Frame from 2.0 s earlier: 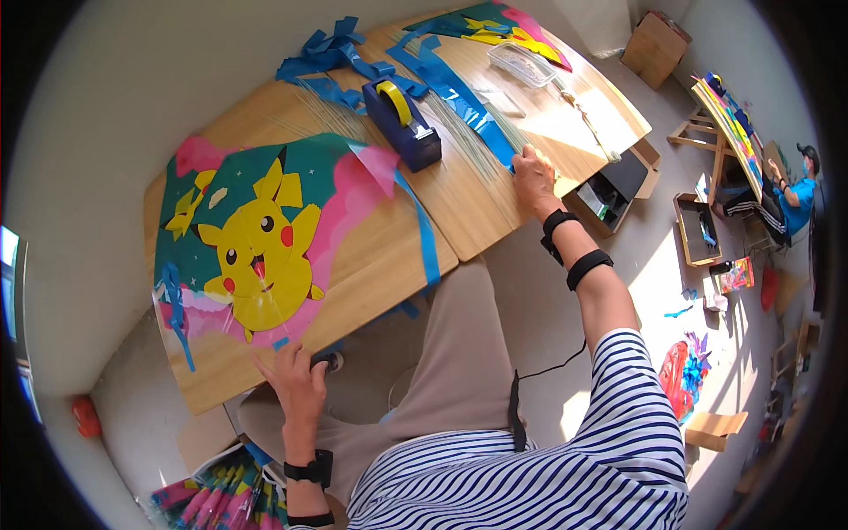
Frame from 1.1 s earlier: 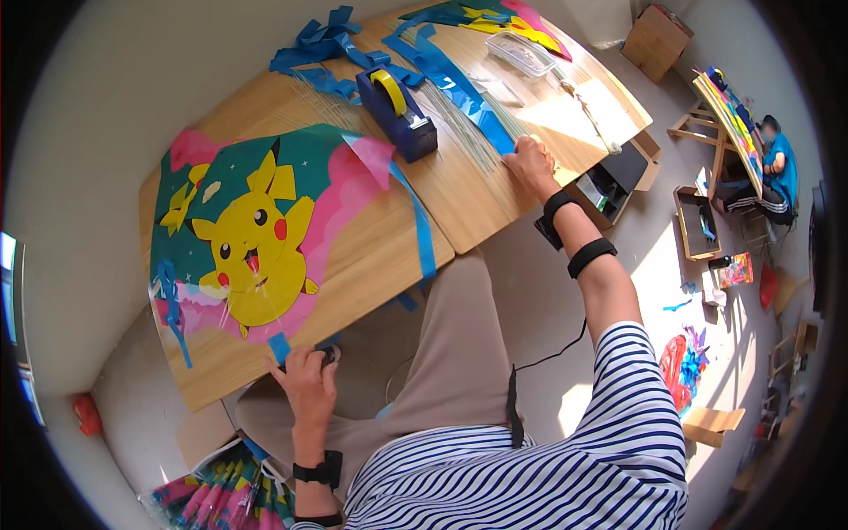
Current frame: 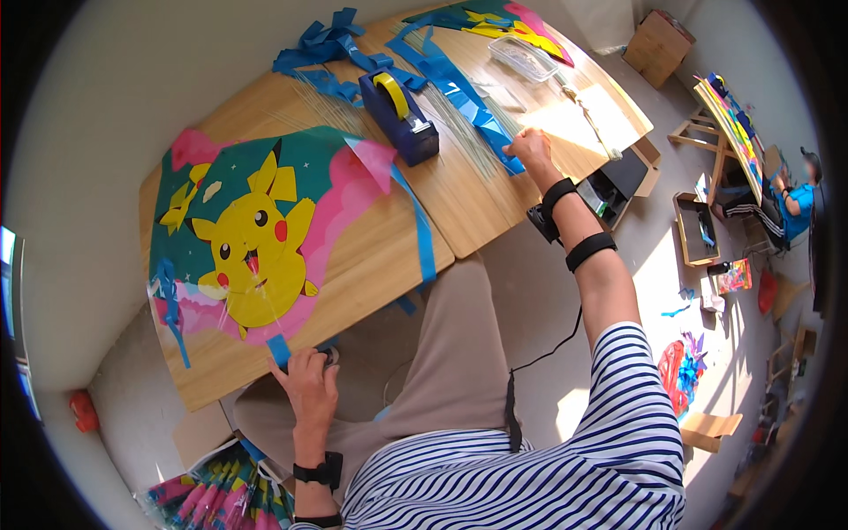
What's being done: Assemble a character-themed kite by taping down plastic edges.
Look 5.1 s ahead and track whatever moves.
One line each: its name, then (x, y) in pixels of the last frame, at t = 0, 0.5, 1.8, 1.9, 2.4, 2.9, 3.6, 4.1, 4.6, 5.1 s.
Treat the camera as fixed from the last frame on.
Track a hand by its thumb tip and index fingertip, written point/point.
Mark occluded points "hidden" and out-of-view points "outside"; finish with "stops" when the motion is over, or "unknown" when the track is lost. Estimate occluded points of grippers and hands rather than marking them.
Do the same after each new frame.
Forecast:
blue plastic ribbon: (465, 98) (462, 99) (457, 97) (457, 95) (463, 94) (470, 99) (478, 105) (452, 46) (418, 38) (288, 248)
bunch of blue plastic ribbons: (458, 90) (458, 90) (458, 90) (458, 90) (460, 90) (470, 102) (484, 115) (478, 122) stops
left hand: (332, 373)/(324, 361) (331, 375)/(323, 363) (334, 375)/(326, 365) (335, 375)/(327, 365) (338, 374)/(330, 364) (338, 376)/(331, 365) (339, 376)/(331, 365) (338, 373)/(330, 364) (324, 383)/(315, 375) (273, 403)/(231, 379)
right hand: (503, 150)/(514, 147) (497, 145)/(507, 141) (513, 147)/(515, 147) (514, 147)/(517, 147) (499, 148)/(509, 146) (499, 144)/(505, 147) (512, 128)/(514, 133) (478, 23)/(471, 20) outside (331, 375)/(355, 369)

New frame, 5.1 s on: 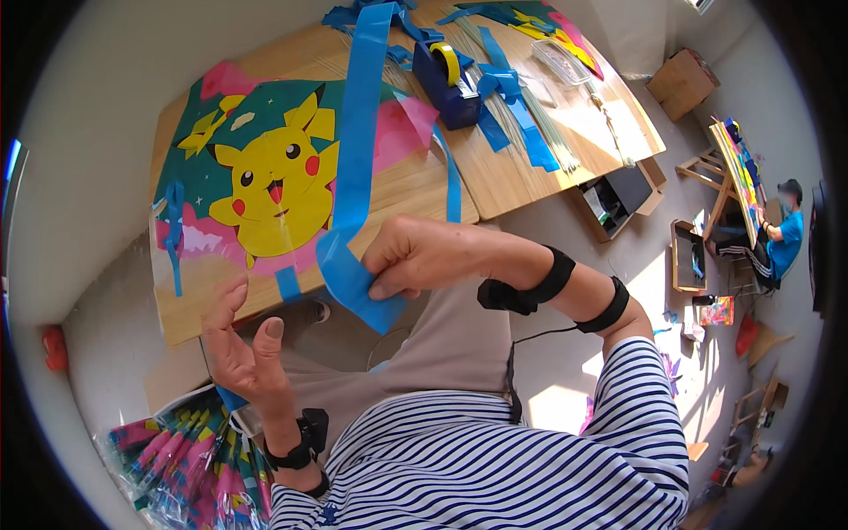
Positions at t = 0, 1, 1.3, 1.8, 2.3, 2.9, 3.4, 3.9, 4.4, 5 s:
blue plastic ribbon: (356, 152) (335, 292) (319, 301) (318, 311) (327, 316) (328, 256) (315, 301) (316, 282) (333, 287) (332, 274)
left hand: (293, 317)/(252, 284) (362, 356)/(350, 326) (320, 320)/(336, 299) (314, 313)/(315, 310) (328, 329)/(319, 323) (365, 358)/(366, 354) (344, 332)/(338, 314) (314, 276)/(307, 267) (340, 297)/(316, 269) (354, 308)/(331, 279)
right hand: (368, 288)/(393, 286) (357, 267)/(341, 268) (339, 330)/(332, 323) (335, 326)/(343, 323) (328, 285)/(323, 304) (314, 249)/(301, 253) (309, 292)/(304, 285) (335, 310)/(337, 309) (349, 320)/(356, 320) (360, 337)/(360, 335)

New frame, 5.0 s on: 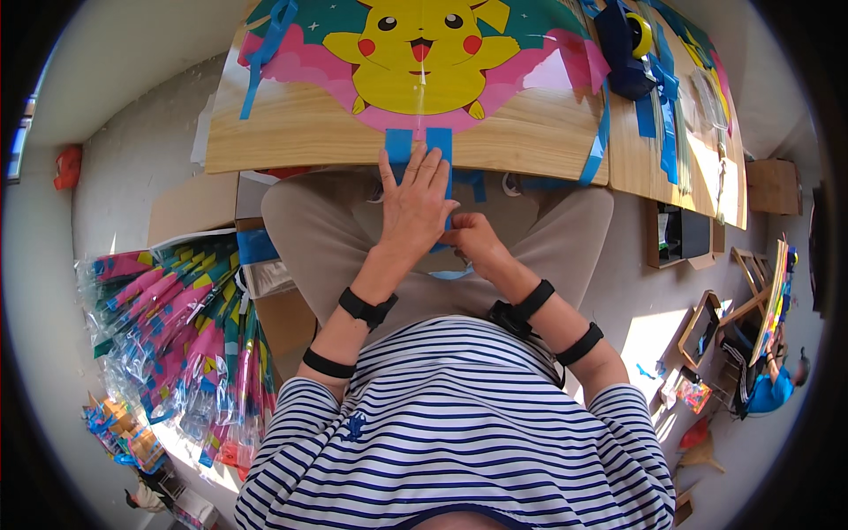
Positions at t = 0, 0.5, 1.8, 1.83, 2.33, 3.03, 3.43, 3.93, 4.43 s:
blue plastic ribbon: (443, 159) (438, 151) (435, 145) (435, 144) (434, 142) (431, 152) stops
left hand: (453, 204)/(444, 164) (441, 204)/(439, 165) (436, 203)/(442, 157) stops
right hand: (437, 236)/(436, 234) (459, 204)/(462, 189) (448, 184)/(442, 146) (447, 184)/(442, 146) (447, 184)/(442, 146) (623, 98)/(634, 92) (645, 66)/(643, 71) (655, 70)/(649, 73) (647, 99)/(636, 102)

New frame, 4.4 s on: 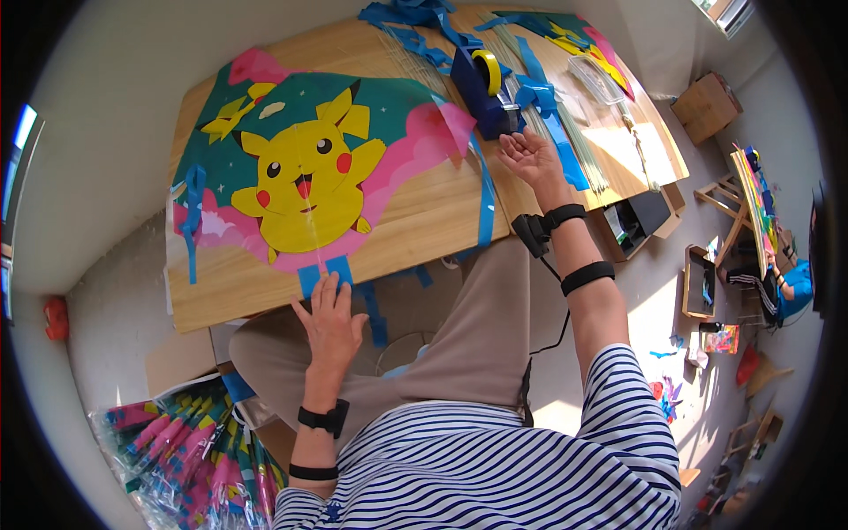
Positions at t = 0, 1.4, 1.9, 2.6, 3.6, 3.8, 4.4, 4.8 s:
piece of clear tape: (511, 121) (385, 208) (330, 255) (333, 256) stops
right hand: (524, 125)/(517, 133) (385, 198)/(390, 194) (334, 245)/(335, 244) (337, 245)/(338, 244) (343, 236)/(343, 233) (343, 235)/(343, 231) (334, 238)/(344, 226) (338, 228)/(345, 224)

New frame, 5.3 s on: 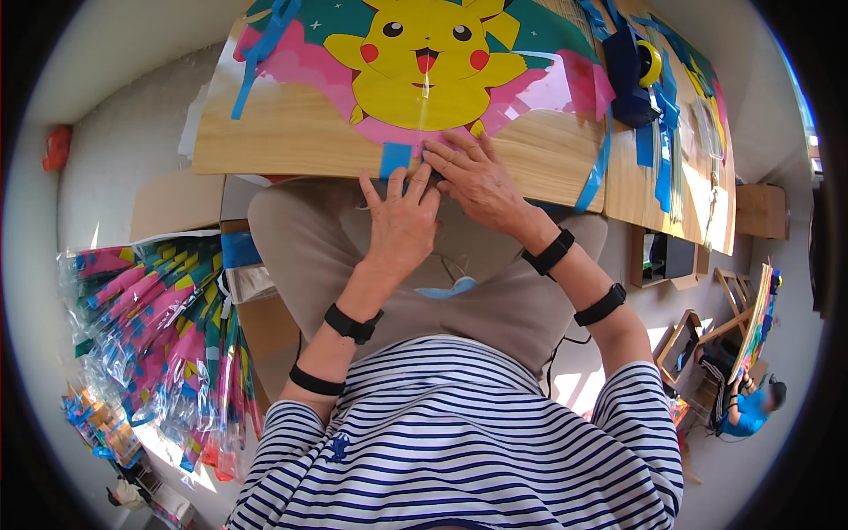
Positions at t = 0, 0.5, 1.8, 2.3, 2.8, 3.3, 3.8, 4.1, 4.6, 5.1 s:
piece of clear tape: hidden hidden (639, 104) (641, 116) (636, 116) (641, 128) (516, 119) (430, 135) (421, 142) (421, 143)
left hand: (433, 224)/(434, 192) (423, 226)/(430, 185) (417, 228)/(423, 184) (417, 229)/(422, 186) (418, 227)/(424, 185) (428, 227)/(432, 185) (433, 225)/(432, 186) (437, 226)/(436, 185) stops
right hand: (445, 185)/(429, 153) (484, 133)/(486, 109) (642, 110)/(638, 109) (646, 130)/(642, 133) (633, 122)/(634, 124) (642, 140)/(639, 143) (531, 115)/(530, 112) (460, 133)/(454, 133) (451, 133)/(441, 135) (452, 135)/(442, 133)

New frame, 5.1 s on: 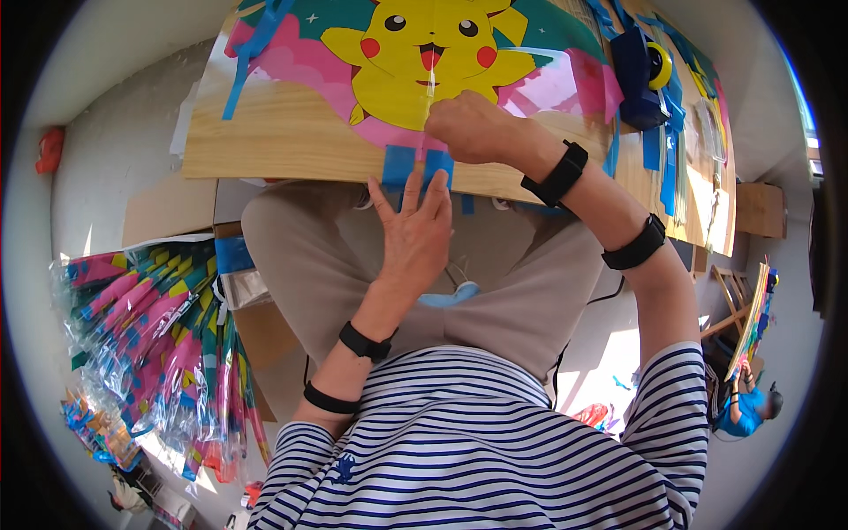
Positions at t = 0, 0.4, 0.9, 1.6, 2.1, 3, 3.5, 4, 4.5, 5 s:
right hand: (457, 136)/(446, 134) (458, 136)/(447, 136) (454, 138)/(446, 135) (453, 136)/(446, 134) (457, 134)/(446, 131) (458, 136)/(447, 133) (455, 135)/(447, 131) (467, 100)/(466, 96) (449, 139)/(458, 133) (444, 146)/(459, 141)

